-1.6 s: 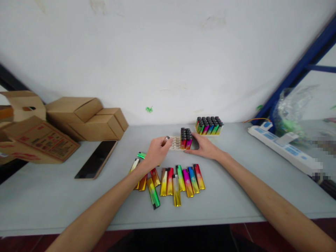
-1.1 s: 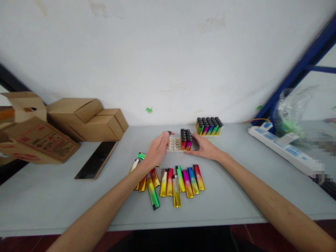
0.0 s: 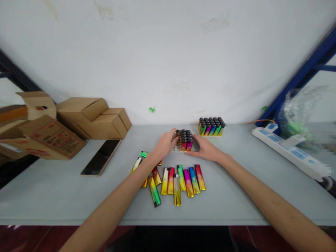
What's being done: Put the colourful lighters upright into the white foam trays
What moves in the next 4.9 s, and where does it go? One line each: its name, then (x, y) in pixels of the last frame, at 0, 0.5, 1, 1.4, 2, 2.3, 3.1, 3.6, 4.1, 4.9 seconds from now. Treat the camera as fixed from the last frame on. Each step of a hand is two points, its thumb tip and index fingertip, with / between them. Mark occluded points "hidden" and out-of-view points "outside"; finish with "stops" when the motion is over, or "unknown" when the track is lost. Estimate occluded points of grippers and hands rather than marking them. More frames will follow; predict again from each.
red and gold lighter: (201, 178) (201, 178) (202, 178) (197, 155) (189, 153) (181, 155) (177, 154) (167, 139) (171, 137) (178, 136)
left hand: (180, 137)/(181, 135) (183, 147)/(184, 145) (207, 190)/(207, 166) (201, 164)/(203, 158) (199, 155)/(194, 153) (185, 144)/(181, 162) (181, 145)/(177, 159) (171, 131)/(169, 136) (176, 139)/(172, 133) (180, 140)/(174, 134)

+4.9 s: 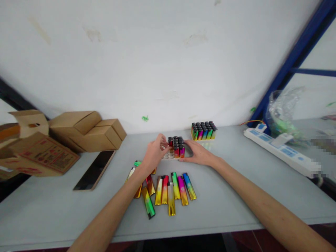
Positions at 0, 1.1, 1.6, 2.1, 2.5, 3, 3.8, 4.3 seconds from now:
blue and gold lighter: (190, 186) (183, 158) (179, 159) (168, 158) (166, 159) (166, 159) (163, 146) (169, 148)
left hand: (173, 147)/(166, 141) (190, 168)/(189, 159) (184, 159)/(184, 151) (170, 148)/(169, 165) (168, 149)/(167, 164) (170, 150)/(168, 164) (168, 146)/(168, 143) (172, 149)/(169, 144)

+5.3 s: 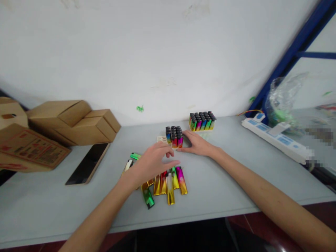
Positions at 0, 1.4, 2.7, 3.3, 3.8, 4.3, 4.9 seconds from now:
magenta and gold lighter: (181, 180) (166, 149) (160, 146) (160, 139) (166, 141) stops
left hand: (180, 163)/(173, 159) (170, 137)/(172, 151) (162, 133)/(164, 149) (163, 133)/(164, 135) (169, 142)/(168, 138) (168, 140)/(167, 136) (170, 142)/(163, 137)

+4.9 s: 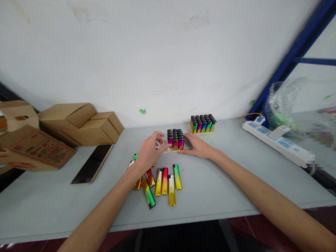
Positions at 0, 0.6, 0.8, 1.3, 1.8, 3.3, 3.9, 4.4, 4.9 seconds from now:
green and gold lighter: (177, 176) (178, 172) (180, 166) (169, 150) (164, 151) (163, 152) (161, 143) (167, 142) (170, 145)
left hand: (171, 144)/(165, 139) (182, 167)/(175, 171) (184, 159)/(177, 164) (170, 138)/(173, 155) (167, 139)/(164, 156) (165, 143)/(163, 157) (165, 136)/(165, 141) (169, 144)/(164, 138) (174, 146)/(167, 145)

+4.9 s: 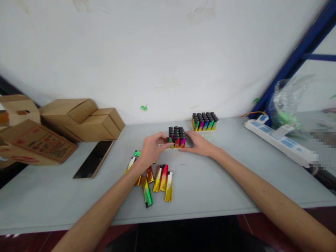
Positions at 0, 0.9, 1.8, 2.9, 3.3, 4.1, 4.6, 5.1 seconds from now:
silver and gold lighter: (169, 187) (169, 187) (169, 188) (176, 148) (174, 143) (162, 146) (163, 146) (158, 142)
left hand: (175, 144)/(168, 142) (178, 145)/(168, 144) (172, 207)/(170, 174) (182, 156)/(176, 138) (181, 152)/(180, 146) (163, 135)/(161, 155) (166, 138)/(162, 155) (157, 129)/(164, 143)

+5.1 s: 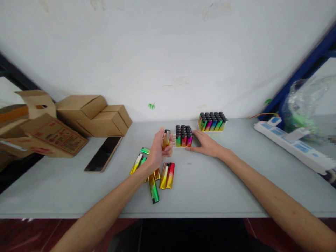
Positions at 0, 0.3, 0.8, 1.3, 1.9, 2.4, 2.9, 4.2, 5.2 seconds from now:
silver and gold lighter: (166, 139) (164, 131) (171, 133) (172, 135) (175, 131) (175, 131) (175, 131) hidden hidden
magenta and gold lighter: (161, 152) (161, 152) (161, 152) (161, 152) (162, 151) (158, 136) (166, 133) (168, 132) (173, 136)
left hand: (166, 127)/(171, 141) (169, 127)/(168, 128) (175, 133)/(173, 131) (175, 136)/(171, 137) (166, 147)/(157, 149) (164, 133)/(160, 138) (174, 130)/(170, 141) (171, 129)/(172, 129) (173, 137)/(172, 132)

